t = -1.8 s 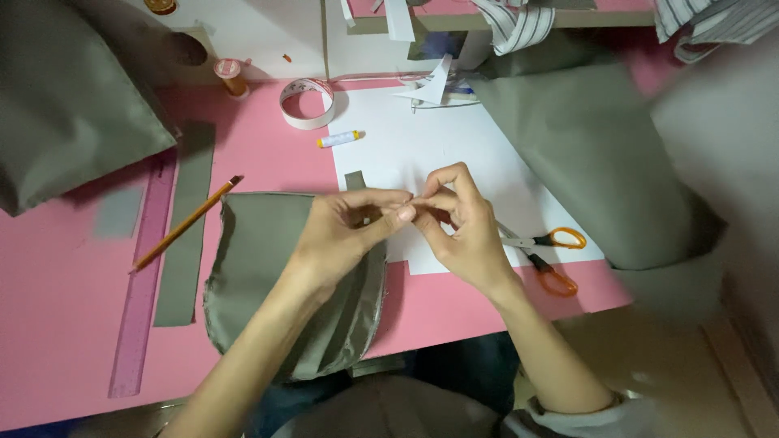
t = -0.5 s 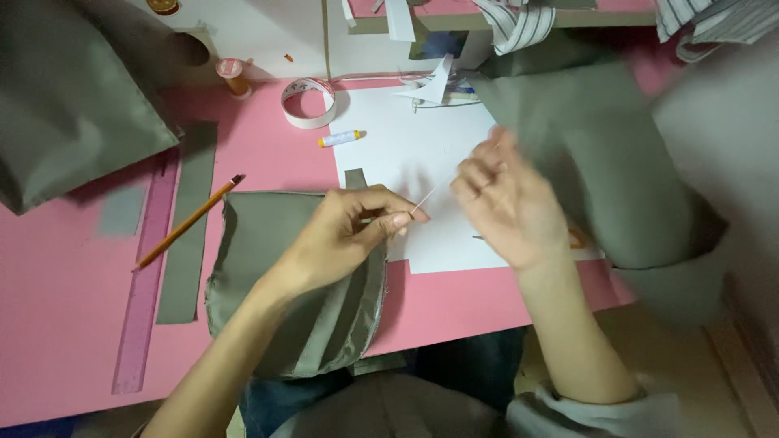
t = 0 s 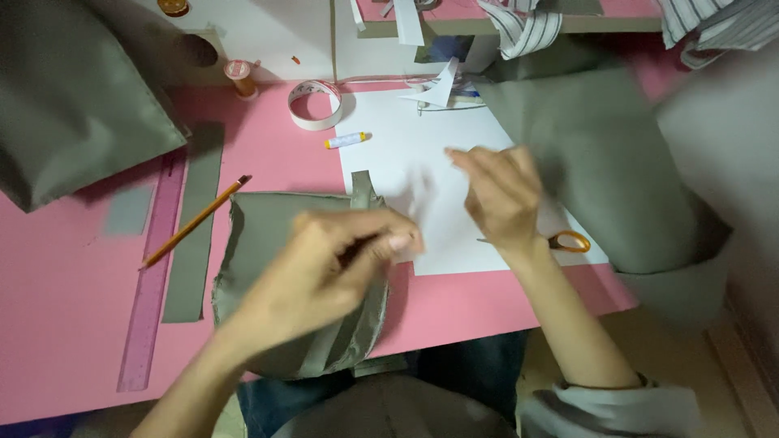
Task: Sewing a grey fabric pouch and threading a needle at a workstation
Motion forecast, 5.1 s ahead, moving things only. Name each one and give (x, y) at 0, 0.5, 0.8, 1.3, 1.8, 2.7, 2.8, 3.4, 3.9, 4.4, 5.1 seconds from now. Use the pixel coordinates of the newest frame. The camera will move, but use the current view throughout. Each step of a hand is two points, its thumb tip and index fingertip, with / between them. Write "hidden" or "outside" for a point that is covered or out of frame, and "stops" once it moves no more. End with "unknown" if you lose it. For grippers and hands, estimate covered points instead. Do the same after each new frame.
small grey fabric pouch with strap: (292, 280) (292, 280) (292, 280) (292, 280) (278, 269) (258, 276) (247, 269) (272, 238) (302, 186) (313, 185) (340, 183)
sewing needle with white thread: (426, 225) (357, 203) (348, 229) (311, 254) (191, 286) hidden hidden hidden hidden hidden hidden
left hand: (403, 240)/(413, 260) (253, 195)/(298, 186) (237, 213)/(279, 201) (196, 271)/(233, 263) (108, 315)/(126, 288) (104, 331)/(126, 302) (94, 320)/(89, 266) (215, 294)/(216, 282) (234, 127)/(248, 142) (279, 181)/(269, 189) (289, 228)/(275, 224)
right hand: (472, 154)/(454, 151) (403, 219)/(432, 231) (391, 269)/(431, 260) (391, 254)/(413, 250) (350, 271)/(350, 275) (334, 275)/(316, 278) (317, 245)/(271, 248) (308, 202)/(307, 195) (415, 132)/(413, 186) (357, 150)/(363, 165) (377, 284)/(372, 275)

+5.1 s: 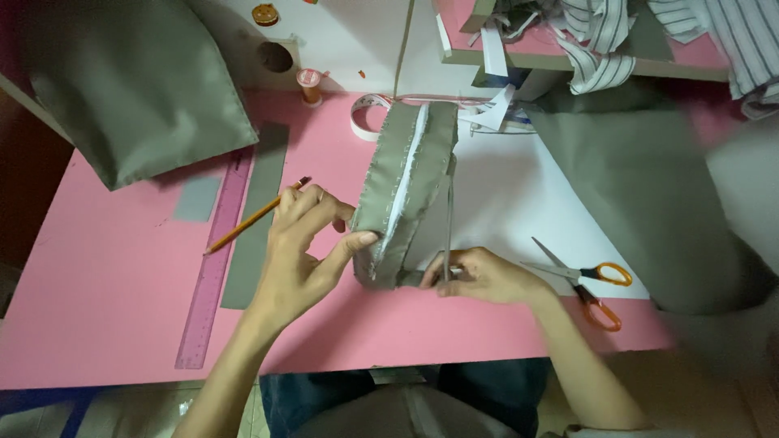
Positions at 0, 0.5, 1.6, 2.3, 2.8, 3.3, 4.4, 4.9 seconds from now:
small grey fabric pouch with strap: (405, 195) (375, 204) (301, 107) stops
long grey fabric strip: (256, 217) (256, 217) (256, 217) (256, 217) (256, 217) (256, 217) (268, 219) (303, 213)
orange pencil: (256, 217) (256, 217) (196, 249) (192, 310) (238, 218) stops
left hand: (373, 232)/(360, 227) (425, 294)/(409, 288) (246, 291)/(253, 263) (231, 246)/(223, 201) (378, 387)/(418, 356) (266, 313)/(279, 283) (247, 262)/(244, 261) (275, 245)/(285, 246)
right hand: (431, 294)/(426, 285) (438, 261)/(441, 191) (337, 70)/(335, 25) (315, 253)/(309, 256) (352, 279)/(342, 296) (526, 177)/(521, 157) (538, 147)/(530, 148) (464, 186)/(453, 194)

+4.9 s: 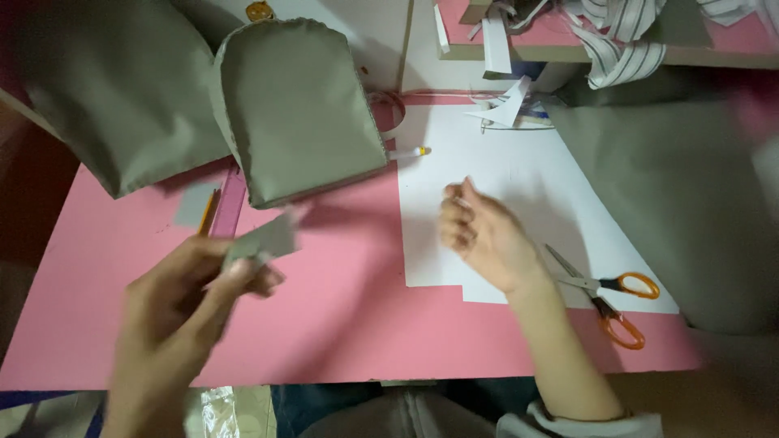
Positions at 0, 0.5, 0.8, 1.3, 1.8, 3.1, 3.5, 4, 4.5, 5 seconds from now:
long grey fabric strip: (262, 241) (435, 228) (412, 239) (380, 176) (358, 186) (339, 187) (312, 191) (323, 267) stops
left hand: (252, 264)/(264, 264) (435, 268)/(434, 231) (394, 171)/(431, 190) (381, 180)/(362, 126) (328, 148)/(334, 117) (344, 179)/(301, 146) (311, 159)/(273, 134) (330, 268)/(274, 280) (348, 256)/(311, 259) (328, 237)/(312, 239)
right hand: (465, 193)/(454, 202) (451, 193)/(443, 195) (416, 231)/(416, 229) (469, 173)/(448, 172) (641, 173)/(659, 171) (394, 235)/(412, 208) (429, 201)/(465, 207) (512, 157)/(492, 188) (511, 158)/(494, 189) (493, 166)/(489, 201)

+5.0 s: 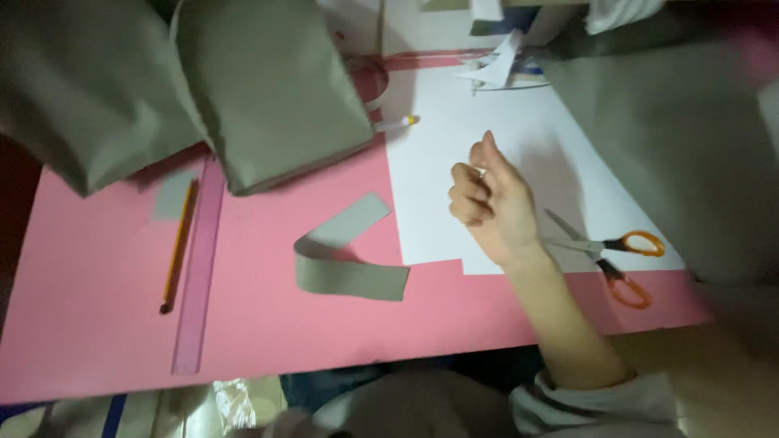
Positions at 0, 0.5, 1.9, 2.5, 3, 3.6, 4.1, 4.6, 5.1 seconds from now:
long grey fabric strip: (312, 258) (312, 258) (312, 258) (312, 254) (342, 152) (338, 155) (393, 206) (282, 231) (284, 236)
sewing needle with white thread: hidden hidden hidden hidden hidden (470, 231) (474, 232) (472, 196) (454, 194)
left hand: (319, 223)/(301, 226) (380, 277)/(364, 284) (91, 71)/(122, 114) (376, 297)/(377, 290) (274, 105)/(273, 124) (222, 97)/(228, 101) (415, 215)/(407, 170) (404, 167)/(392, 139) (404, 164)/(392, 153)
right hand: (487, 134)/(484, 173) (471, 150)/(474, 185) (359, 392)/(356, 397) (540, 209)/(509, 212) (504, 108)/(481, 127) (443, 173)/(436, 201) (437, 193)/(442, 219) (470, 124)/(441, 122) (457, 134)/(453, 139)

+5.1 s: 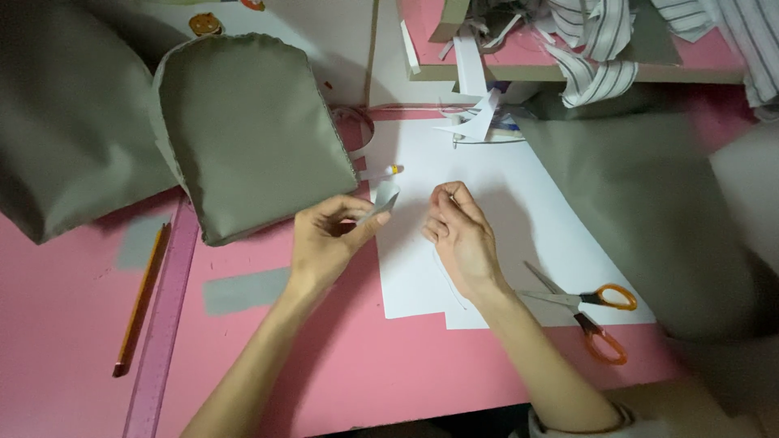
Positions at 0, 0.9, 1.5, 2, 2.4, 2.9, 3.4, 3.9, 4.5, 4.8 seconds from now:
long grey fabric strip: (262, 288) (262, 290) (249, 288) (249, 283) (252, 280) (249, 275) (249, 269) (262, 266) (268, 258) (262, 259)
sewing needle with white thread: (438, 249) (427, 242) (420, 237) (406, 223) (396, 225) (403, 213) (392, 221) stops
left hand: (389, 218)/(378, 207) (395, 223)/(395, 214) (376, 223)/(385, 216) (378, 230)/(384, 218) (382, 237)/(390, 224) (380, 224)/(380, 211) (382, 223)/(377, 208) (385, 207)/(376, 194) (391, 216)/(384, 204) (397, 224)/(386, 208)
right hand: (442, 191)/(438, 195) (400, 215)/(401, 215) (422, 203)/(420, 178) (405, 217)/(405, 210) (402, 222)/(399, 220) (409, 213)/(408, 211) (402, 223)/(397, 218) stops

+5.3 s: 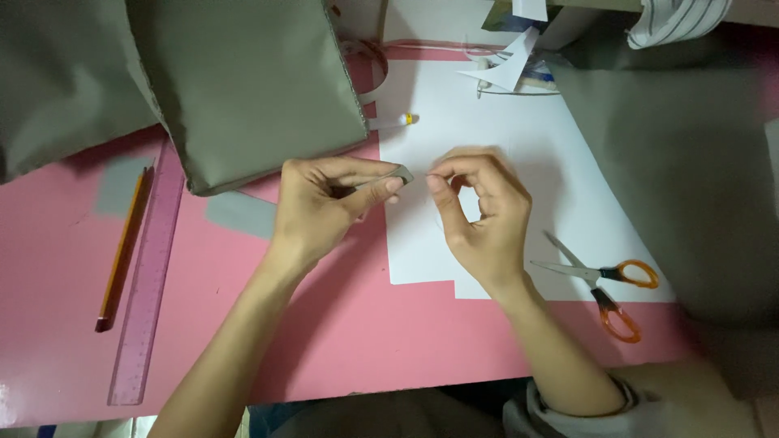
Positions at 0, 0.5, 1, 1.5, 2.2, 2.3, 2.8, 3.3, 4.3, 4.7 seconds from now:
long grey fabric strip: (252, 217) (254, 219) (256, 217) (260, 217) (264, 219) (263, 220) (266, 221) (262, 225) (266, 224) (281, 231)
sewing needle with white thread: (422, 175) (415, 176) (412, 179) (414, 179) (407, 187) (405, 187) (418, 173) (414, 196) (411, 189) (454, 192)
left hand: (400, 187)/(400, 170) (403, 170)/(398, 154) (403, 168)/(401, 153) (404, 173)/(407, 163) (387, 173)/(403, 169) (388, 173)/(403, 169) (400, 186)/(413, 183) (405, 189)/(416, 186) (405, 183)/(406, 174) (428, 216)/(436, 206)
right hand: (431, 172)/(430, 174) (421, 185)/(418, 182) (418, 190)/(414, 185) (419, 189)/(414, 185) (407, 202)/(402, 208) (404, 208)/(400, 214) (423, 193)/(419, 202) (420, 186)/(412, 193) (419, 177)/(410, 177) (500, 131)/(499, 134)

